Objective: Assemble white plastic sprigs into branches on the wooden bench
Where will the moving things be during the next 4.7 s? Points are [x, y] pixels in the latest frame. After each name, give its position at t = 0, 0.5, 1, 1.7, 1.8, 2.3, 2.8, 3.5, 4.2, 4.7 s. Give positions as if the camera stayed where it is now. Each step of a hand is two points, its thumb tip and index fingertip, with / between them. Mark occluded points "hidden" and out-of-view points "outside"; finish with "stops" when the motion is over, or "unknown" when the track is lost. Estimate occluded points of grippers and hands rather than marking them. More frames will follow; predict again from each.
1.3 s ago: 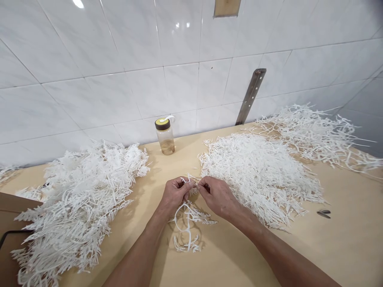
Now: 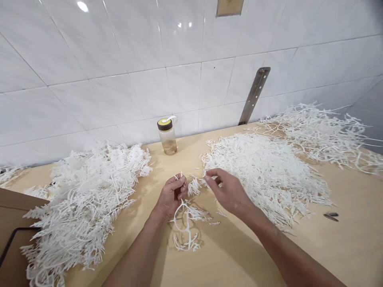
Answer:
white plastic branch with sprigs: [187, 211] [190, 215] [191, 218] [191, 217] [192, 217] [192, 220] [191, 223] [191, 223] [190, 221] [192, 220]
left hand: [186, 179]/[184, 186] [185, 175]/[191, 185] [201, 186]/[199, 188] [201, 186]/[197, 188] [202, 187]/[198, 189] [204, 192]/[199, 196] [202, 195]/[198, 198] [207, 196]/[202, 198] [205, 191]/[199, 195] [203, 187]/[199, 191]
right hand: [210, 177]/[208, 176] [202, 186]/[204, 189] [205, 182]/[205, 184] [206, 180]/[202, 182] [205, 182]/[201, 183] [205, 184]/[205, 191] [204, 187]/[207, 195] [209, 187]/[210, 191] [219, 173]/[217, 173] [206, 186]/[204, 187]

